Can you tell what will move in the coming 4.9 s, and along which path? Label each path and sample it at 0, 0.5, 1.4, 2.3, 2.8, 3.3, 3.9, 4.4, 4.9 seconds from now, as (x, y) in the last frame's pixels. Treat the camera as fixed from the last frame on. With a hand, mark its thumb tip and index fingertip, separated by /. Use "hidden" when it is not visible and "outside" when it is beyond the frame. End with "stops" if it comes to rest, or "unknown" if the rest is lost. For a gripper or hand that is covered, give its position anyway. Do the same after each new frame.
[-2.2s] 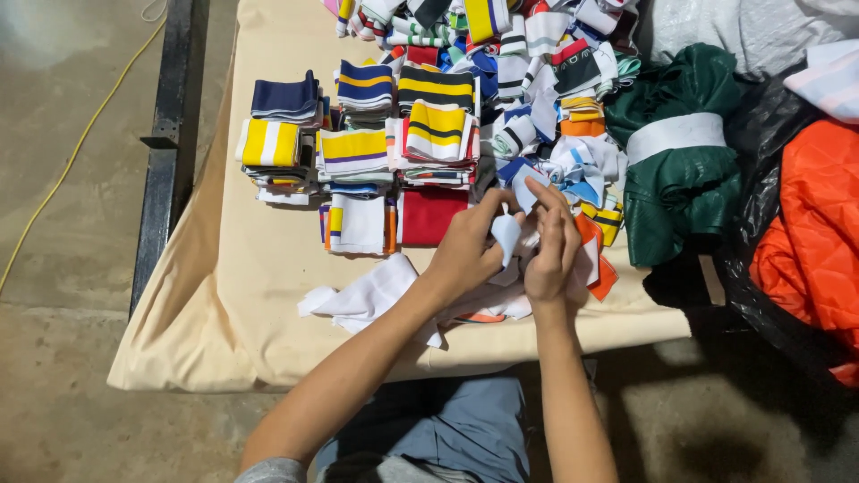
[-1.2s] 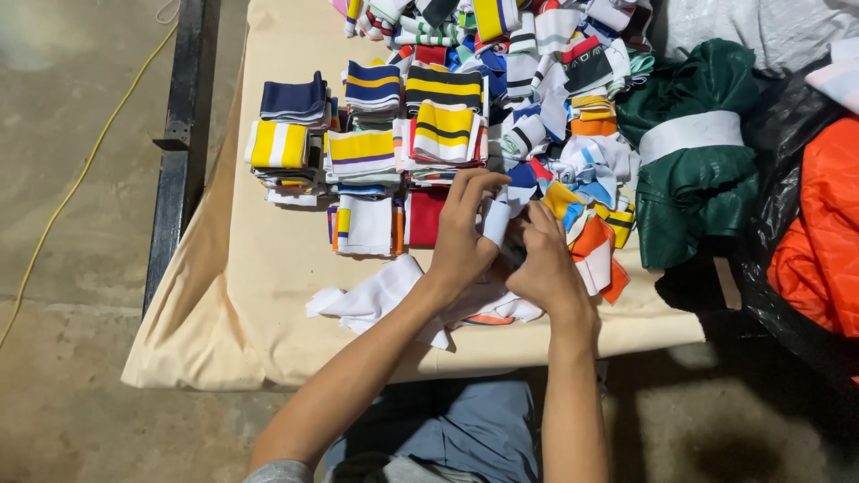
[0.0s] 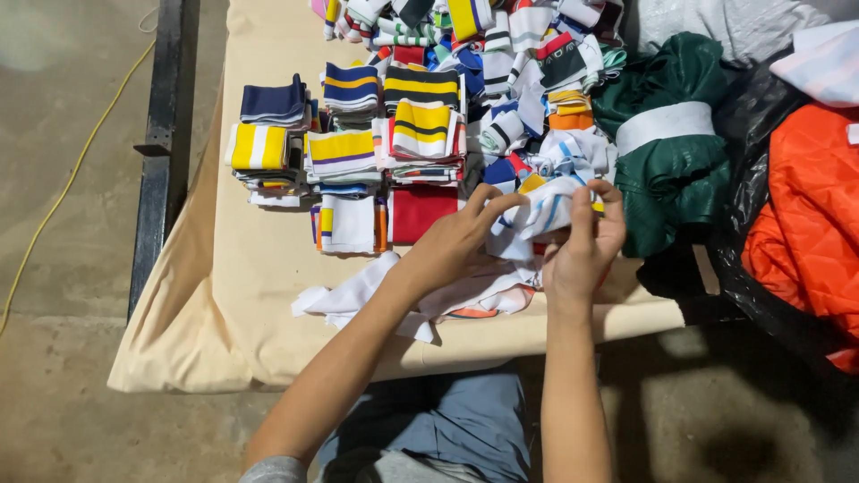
white cuff with light blue stripe: (540, 212) (534, 195) (503, 202) (511, 196) (505, 206) (507, 206) (504, 206) (503, 204) (496, 239)
left hand: (499, 268)/(526, 195) (518, 234)/(517, 237) (488, 193)/(476, 161) (480, 182)/(488, 168) (489, 189)/(486, 163) (486, 215)/(487, 167) (484, 213)/(490, 177) (488, 212)/(489, 176) (495, 214)/(487, 174)
right hand: (586, 198)/(591, 190) (549, 199)/(581, 165) (499, 211)/(508, 214) (533, 192)/(544, 193) (506, 213)/(513, 205) (500, 219)/(510, 212) (503, 237)/(507, 225) (513, 240)/(504, 232) (495, 278)/(484, 282)

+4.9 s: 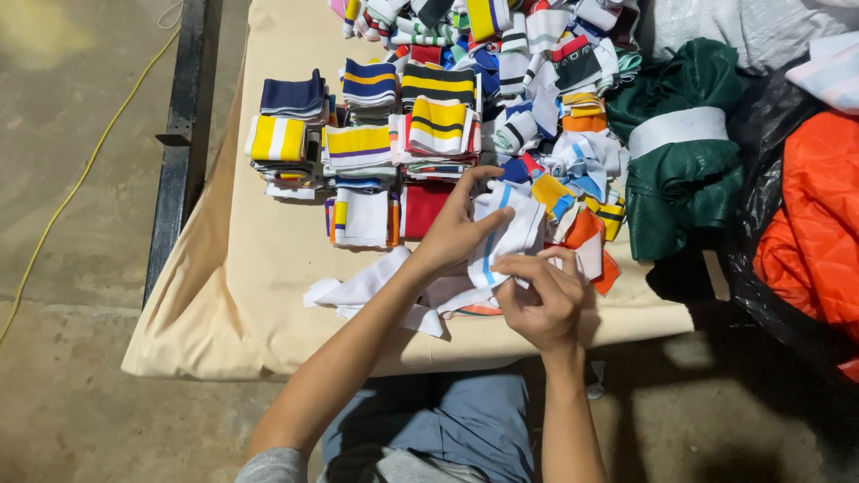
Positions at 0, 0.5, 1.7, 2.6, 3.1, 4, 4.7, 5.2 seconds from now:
white cuff with light blue stripe: (507, 235) (511, 227) (515, 238) (519, 236) (503, 207) (509, 208) (531, 224) (539, 230)
left hand: (508, 211)/(500, 171) (491, 222)/(504, 169) (495, 215)/(527, 189) (512, 222)/(535, 190) (483, 183)/(493, 159) (480, 178)/(491, 161) (518, 236)/(545, 200) (524, 251)/(560, 211)
right hand: (506, 274)/(495, 276) (569, 255)/(559, 252) (511, 240)/(510, 233) (525, 224)/(541, 211) (512, 228)/(530, 231) (526, 222)/(527, 232) (549, 213)/(528, 233) (553, 214)/(527, 232)

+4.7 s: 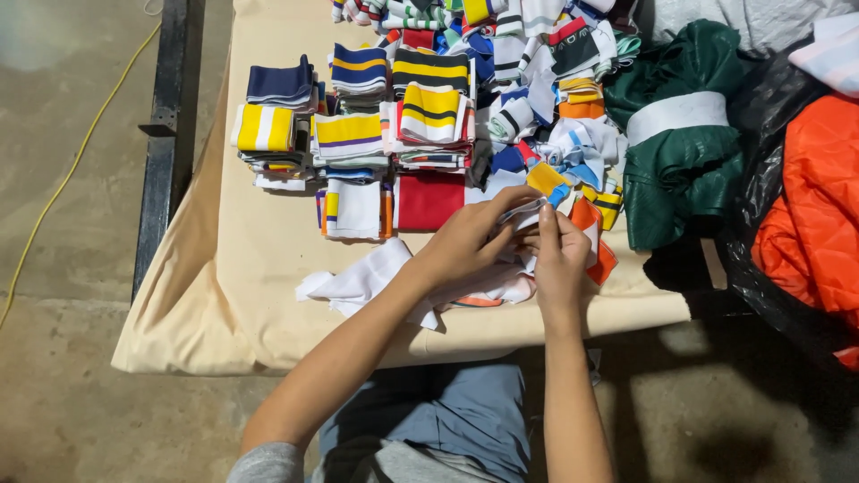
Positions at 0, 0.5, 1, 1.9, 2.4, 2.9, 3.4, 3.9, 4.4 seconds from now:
white cuff with light blue stripe: (525, 215) (533, 221) (525, 215) (408, 212) (345, 211) (346, 210) (342, 208) (347, 209) (352, 208)
left hand: (511, 227)/(539, 189) (518, 243)/(555, 202) (523, 220)/(526, 171) (400, 230)/(393, 197) (340, 223)/(321, 203) (333, 222)/(323, 211) (334, 228)/(335, 200) (334, 225)/(329, 192) (343, 223)/(339, 223)
right hand: (543, 203)/(522, 224) (548, 205)/(522, 223) (538, 222)/(526, 232) (414, 207)/(417, 200) (348, 203)/(344, 179) (345, 225)/(349, 217) (350, 220)/(348, 213) (354, 214)/(359, 209) (435, 191)/(441, 211)

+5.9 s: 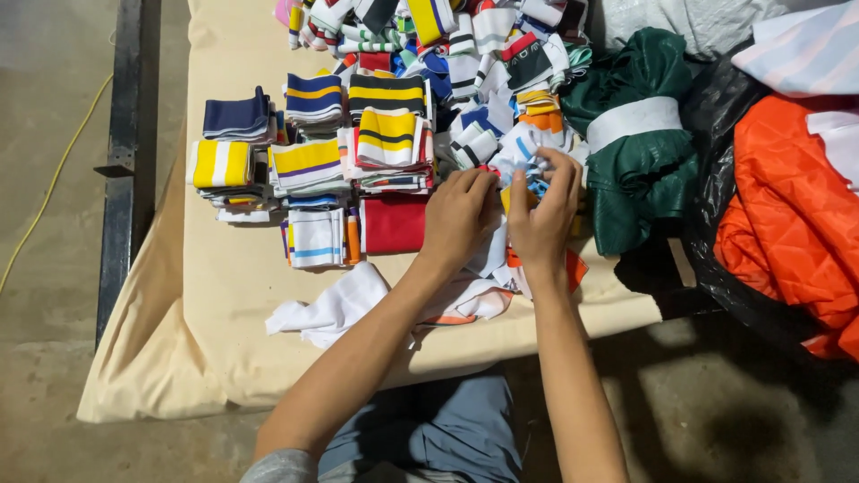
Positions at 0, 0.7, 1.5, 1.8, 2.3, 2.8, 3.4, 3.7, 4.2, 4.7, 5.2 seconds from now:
orange and white cuff: (542, 121) (524, 128) (499, 138) (501, 151) (494, 153) (493, 168) (492, 175) (474, 196) (400, 263) (406, 256) (409, 267)
yellow cuff with teal stripe: (538, 105) (538, 105) (519, 120) (501, 122) (477, 129) stops
left hand: (493, 210)/(494, 180) (504, 195)/(501, 178) (497, 200)/(491, 153) (490, 184)/(471, 138) (482, 171)/(483, 163) (490, 161)/(501, 155) (497, 171)/(494, 156) (482, 197)/(475, 183) (393, 274)/(394, 255) (391, 272)/(385, 254) (394, 272)/(391, 248)
right hand: (521, 173)/(542, 152) (521, 147)/(548, 120) (494, 157)/(509, 128) (495, 160)/(499, 143) (513, 140)/(513, 142) (518, 142)/(508, 155) (528, 137)/(509, 159) (505, 157)/(486, 183) (403, 268)/(397, 261) (417, 261)/(413, 253) (416, 266)/(411, 255)

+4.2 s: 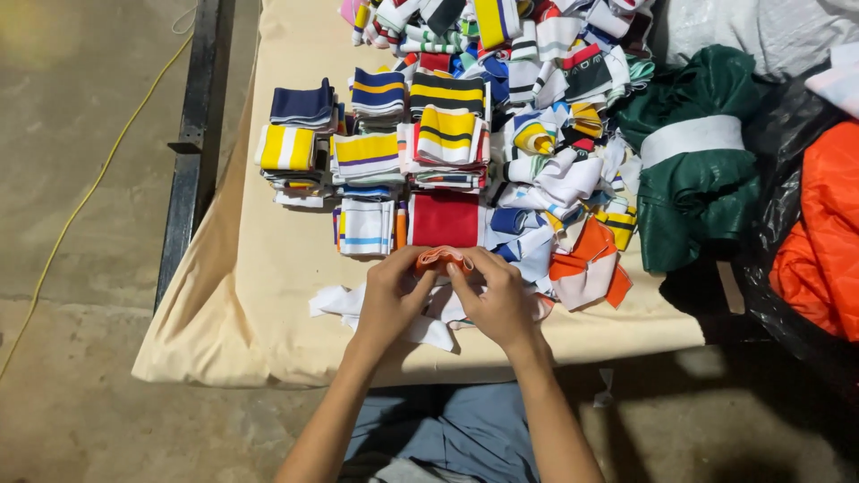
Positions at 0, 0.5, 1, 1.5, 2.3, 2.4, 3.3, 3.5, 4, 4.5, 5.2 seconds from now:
orange and white cuff: (443, 260) (450, 254) (452, 265) (445, 266) (442, 268) (442, 269) (442, 130) (448, 140) stops
left hand: (438, 269)/(442, 251) (437, 268)/(434, 249) (442, 268)/(440, 244) (431, 268)/(426, 244) (422, 258)/(427, 247) (424, 257)/(427, 247) (438, 140)/(421, 112) (441, 151)/(434, 131) (432, 143)/(432, 131) (433, 146)/(434, 129) (436, 149)/(432, 135)
right hand: (450, 265)/(445, 257) (464, 259)/(461, 250) (462, 264)/(458, 253) (463, 266)/(460, 250) (466, 262)/(462, 253) (466, 260)/(462, 251) (439, 112)/(439, 104) (442, 122)/(438, 119) (440, 182)/(431, 125) stops

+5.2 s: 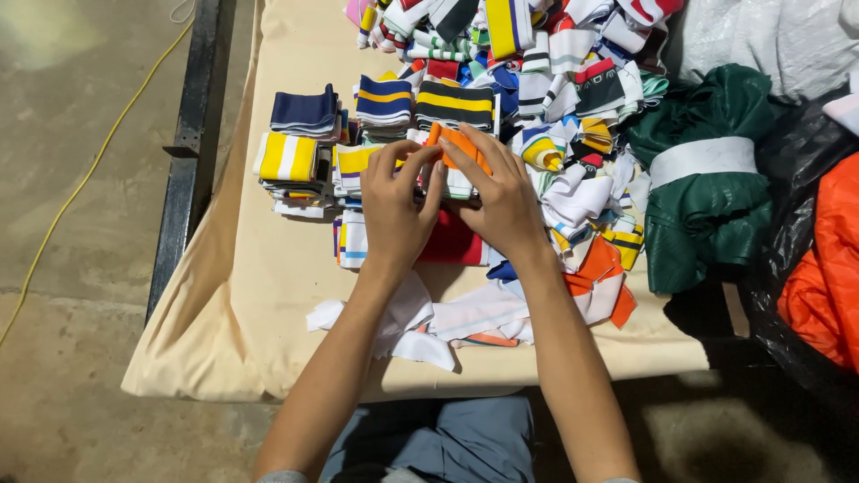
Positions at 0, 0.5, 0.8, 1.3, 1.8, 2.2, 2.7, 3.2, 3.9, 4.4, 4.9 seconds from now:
yellow cuff with teal stripe: (541, 150) (541, 150) (541, 150) (541, 150) (541, 150) (541, 150) (592, 153) (560, 176) (525, 194) (523, 286) (523, 286)
white cuff with dark green stripes: (533, 193) (533, 193) (533, 193) (533, 193) (533, 193) (533, 193) (601, 201) (586, 214) (569, 214) (556, 198) (525, 207)
left hand: (443, 166)/(439, 151) (442, 165)/(438, 146) (439, 165)/(434, 141) (525, 273)/(517, 267) (537, 280)/(538, 263) (538, 274)/(533, 264) (529, 251)/(539, 224) (532, 250)/(538, 191) (508, 219)/(512, 213) (528, 243)/(534, 208) (508, 225)/(509, 188)
right hand: (445, 191)/(438, 143) (449, 190)/(439, 146) (457, 196)/(456, 138) (525, 225)/(537, 201) (557, 223)/(560, 196) (535, 183)/(564, 185) (597, 180)/(603, 173) (581, 199)/(585, 180) (562, 194)/(560, 181) (570, 190)/(587, 174) (533, 207)/(548, 189)

